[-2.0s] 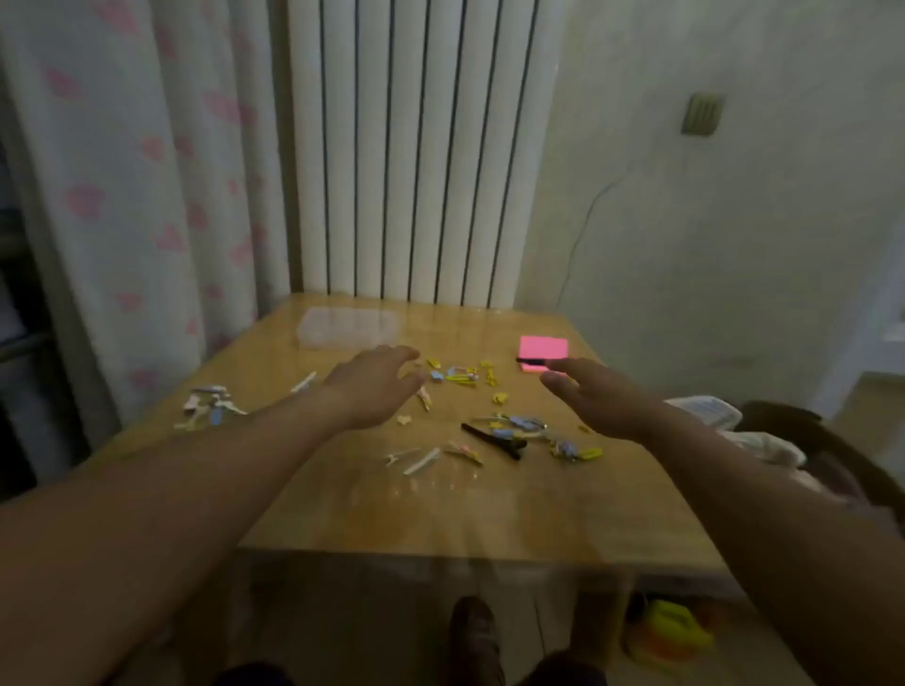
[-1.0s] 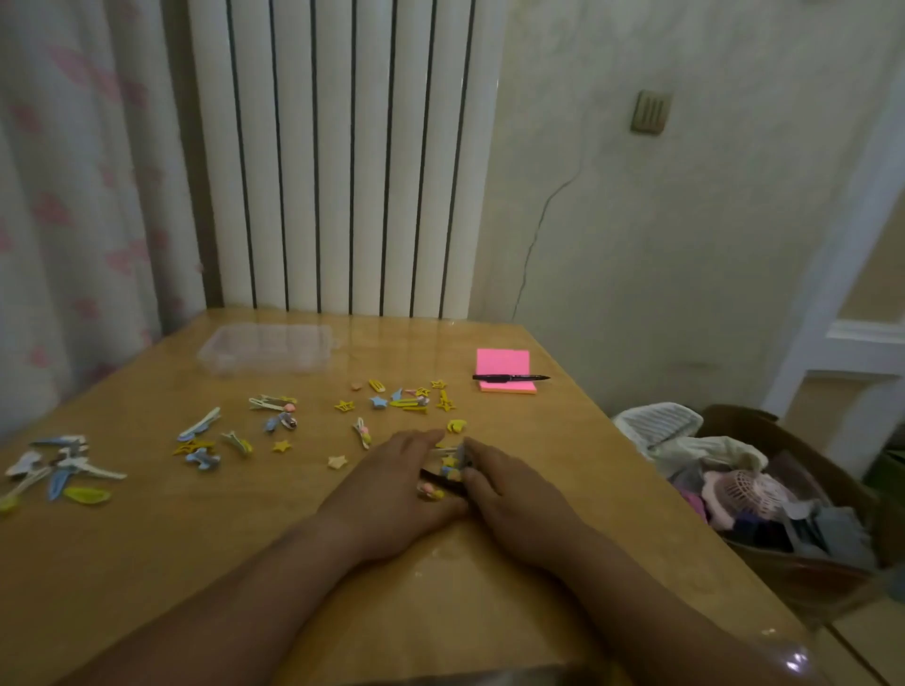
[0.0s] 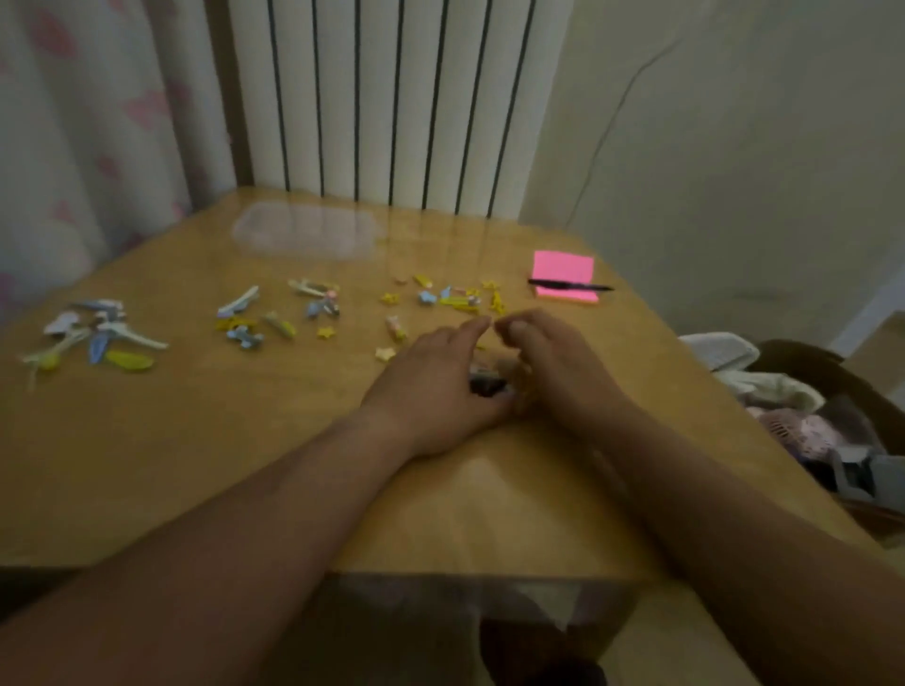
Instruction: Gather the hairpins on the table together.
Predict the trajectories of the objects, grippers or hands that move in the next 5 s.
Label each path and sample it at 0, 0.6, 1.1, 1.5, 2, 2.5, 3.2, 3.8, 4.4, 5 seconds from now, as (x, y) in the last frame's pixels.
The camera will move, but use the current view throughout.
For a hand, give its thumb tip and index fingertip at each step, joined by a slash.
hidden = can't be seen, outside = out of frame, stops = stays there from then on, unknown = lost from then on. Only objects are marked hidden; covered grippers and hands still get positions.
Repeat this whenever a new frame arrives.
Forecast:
pile of colorful hairpins: (489, 379) (479, 373) (480, 371) (476, 365) (470, 351) (458, 362) (438, 361) (436, 357) (420, 366) (422, 364)
bunch of white and blue hairpins: (90, 332) (90, 332) (90, 332) (90, 332) (90, 332) (90, 332) (90, 332) (90, 332) (90, 332) (121, 324)
left hand: (518, 400)/(485, 316) (514, 375)/(476, 311) (507, 370)/(476, 340) (494, 364)/(464, 328) (501, 372)/(445, 308) (428, 296)/(415, 280) (410, 302)/(425, 305) (349, 285)/(360, 290) (360, 278)/(382, 289) (180, 326)/(133, 306)
right hand: (514, 330)/(495, 329) (467, 277)/(474, 269) (459, 296)/(441, 307) (394, 279)/(391, 273) (478, 292)/(461, 301) (471, 300)/(460, 294) (454, 309)/(433, 307) (466, 295)/(449, 318) (455, 312)/(438, 306) (480, 319)/(470, 327)

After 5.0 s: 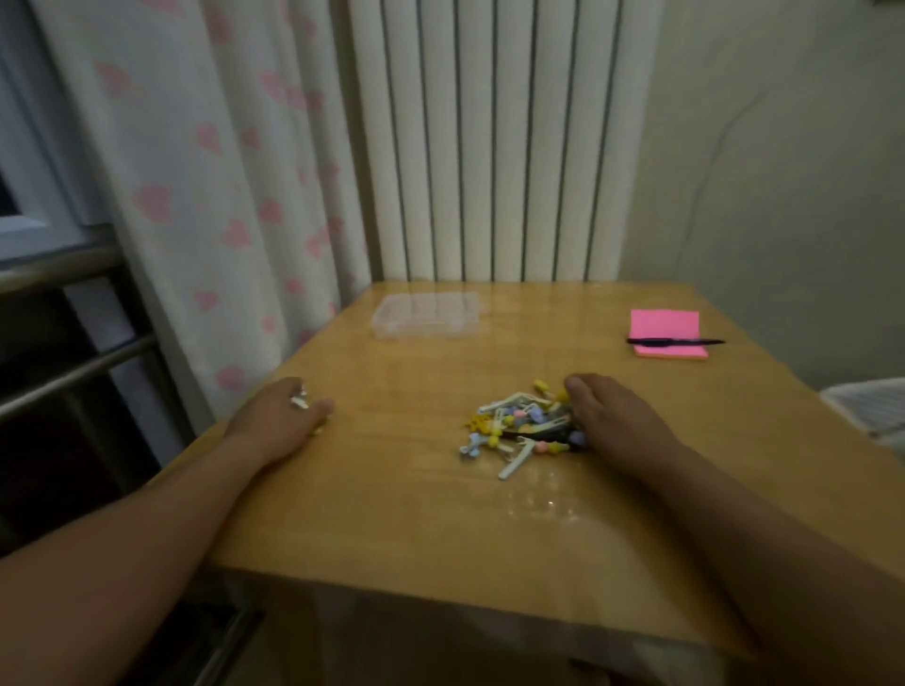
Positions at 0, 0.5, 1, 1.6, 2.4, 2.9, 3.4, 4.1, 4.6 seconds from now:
yellow snap hair clip: (305, 429) (305, 429) hidden hidden (349, 426) hidden hidden hidden hidden
blue snap hair clip: hidden (353, 380) (387, 380) (457, 386) (457, 386) (461, 387) hidden hidden hidden
left hand: (336, 401)/(306, 388) (496, 412)/(510, 401) (372, 396)/(377, 387) (346, 434)/(334, 405) (345, 426)/(341, 422) (460, 389)/(472, 375) (454, 395)/(449, 392) (524, 362)/(534, 385) (502, 362)/(525, 383)
right hand: (572, 384)/(565, 391) (578, 384)/(565, 389) (576, 382)/(566, 376) (575, 382)/(562, 388) (576, 380)/(564, 394) (574, 393)/(565, 395) (571, 383)/(564, 397) (535, 376)/(526, 392) (575, 367)/(552, 378)

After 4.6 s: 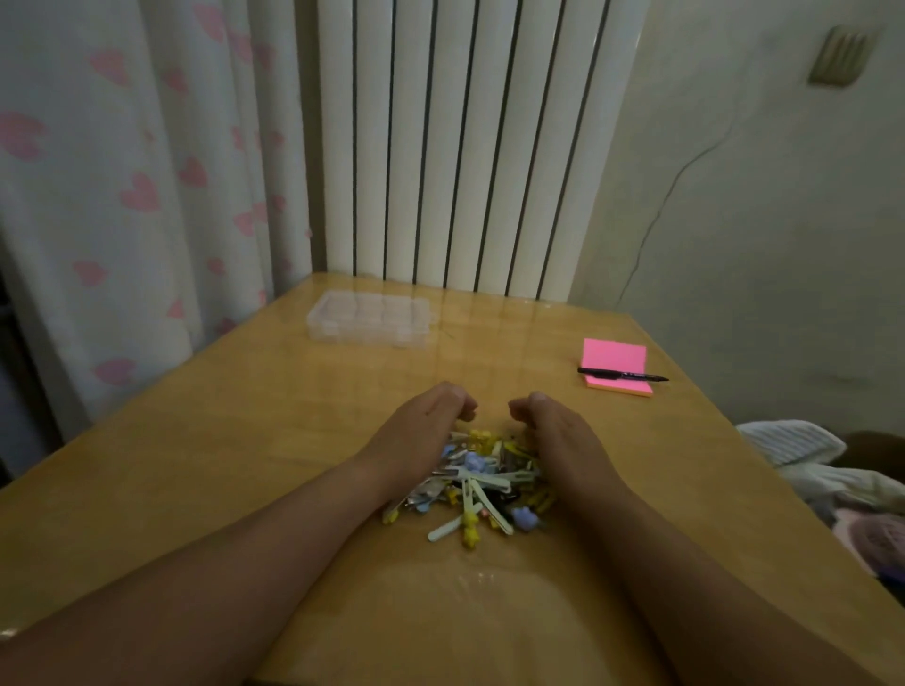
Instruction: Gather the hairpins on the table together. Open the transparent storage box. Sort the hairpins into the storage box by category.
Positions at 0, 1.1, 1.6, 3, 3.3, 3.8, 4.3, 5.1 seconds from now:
transparent storage box: (371, 318) (374, 316) (479, 367) (520, 390) (512, 393) stops
left hand: (458, 388)/(479, 412) (333, 318)/(301, 300) (425, 373)/(420, 350) (492, 277)/(464, 298) (466, 313)/(446, 320) (460, 340)/(450, 350) (431, 372)/(436, 378) (429, 373)/(434, 378)
right hand: (535, 400)/(508, 407) (424, 340)/(436, 318) (536, 393)/(548, 369) (554, 430)/(577, 411) (575, 403)/(577, 420) (572, 404)/(582, 432) (535, 438)/(527, 437) (514, 459)/(510, 458)

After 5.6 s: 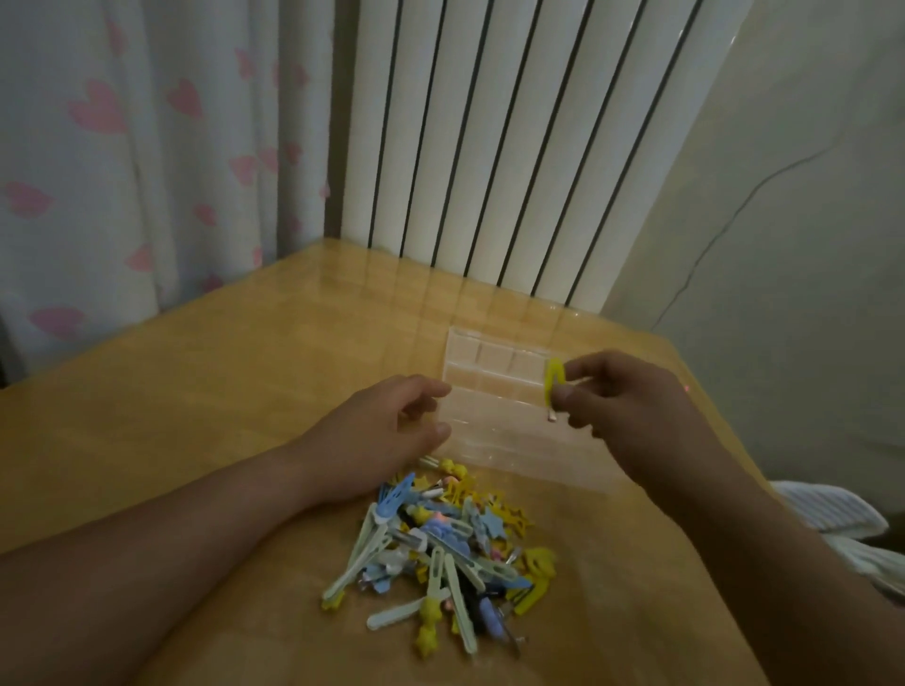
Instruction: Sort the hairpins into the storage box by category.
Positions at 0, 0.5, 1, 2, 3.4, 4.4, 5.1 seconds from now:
yellow oval hair clip: (554, 383) (456, 382) (458, 390) (452, 401) (452, 401) (452, 401) hidden
small yellow hair clip: (540, 562) (540, 562) (540, 562) (543, 566) (465, 410) (465, 410) hidden
long yellow hair clip: (532, 595) (532, 595) (532, 595) (532, 595) (532, 595) (573, 557) (474, 382)
right hand: (555, 389)/(557, 380) (466, 389)/(464, 391) (466, 382)/(465, 389) (534, 602)/(518, 561) (502, 368)/(501, 374) (583, 570)/(569, 555) (480, 381)/(487, 375)

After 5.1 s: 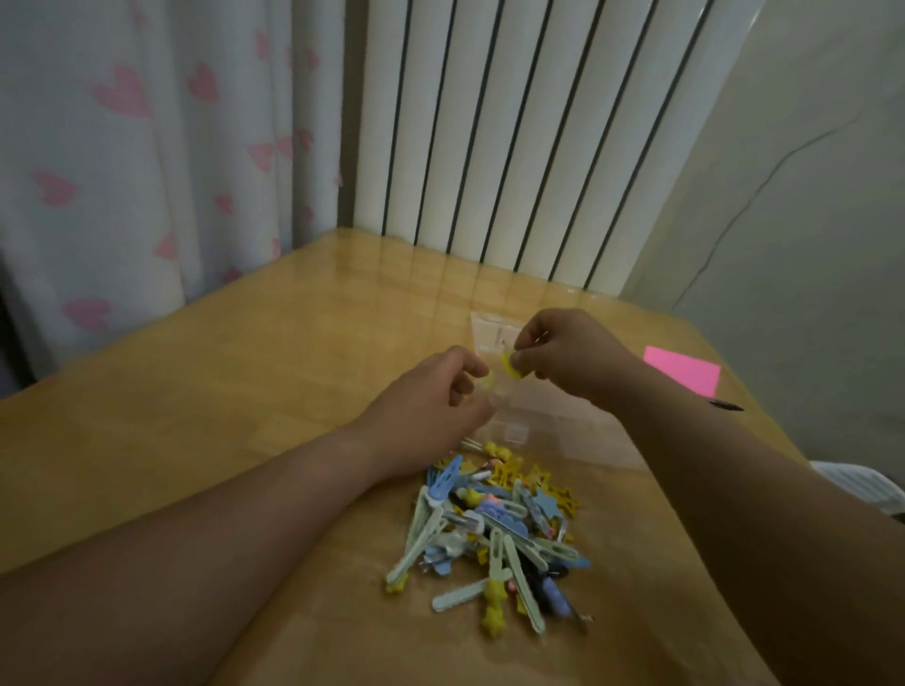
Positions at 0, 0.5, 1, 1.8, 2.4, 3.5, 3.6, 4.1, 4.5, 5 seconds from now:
long yellow hair clip: (511, 365) (500, 385) stops
yellow star hairpin: (563, 499) (563, 499) (563, 499) (575, 488) (533, 350) (499, 371) stops
yellow star hairpin: hidden hidden hidden hidden hidden hidden hidden (532, 477) (565, 429) (534, 372)
right hand: (515, 364)/(522, 357) (501, 373)/(507, 378) (567, 431)/(566, 436) (580, 503)/(597, 499) (540, 347)/(544, 353) (575, 370)/(571, 377) (559, 416)/(554, 419) (540, 483)/(536, 476) (579, 427)/(582, 434) (548, 370)/(546, 375)

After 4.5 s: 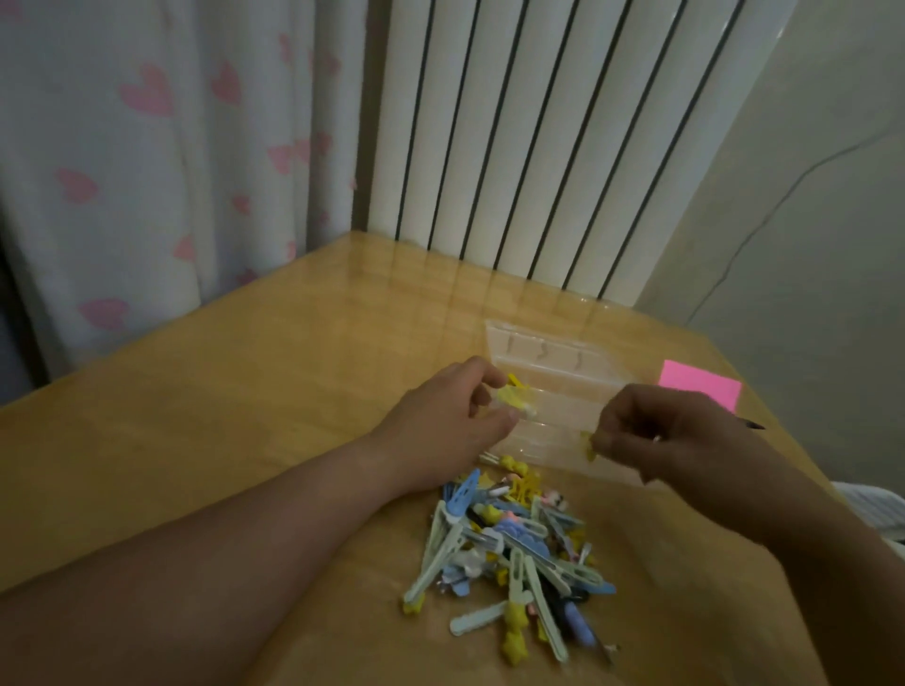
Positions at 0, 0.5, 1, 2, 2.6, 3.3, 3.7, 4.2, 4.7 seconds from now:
yellow star hairpin: (588, 446) (551, 383) (531, 393) stops
small blue hairpin: hidden hidden hidden (570, 501) (574, 379) (553, 402) stops
small blue hairpin: hidden hidden hidden hidden hidden hidden hidden (562, 516) (588, 440)
right hand: (602, 444)/(605, 451) (565, 382)/(563, 387) (576, 362)/(581, 367) (569, 500)/(566, 498) (575, 372)/(580, 374) (589, 367)/(584, 371) (561, 463)/(576, 487) (564, 504)/(578, 526) (598, 455)/(593, 460)

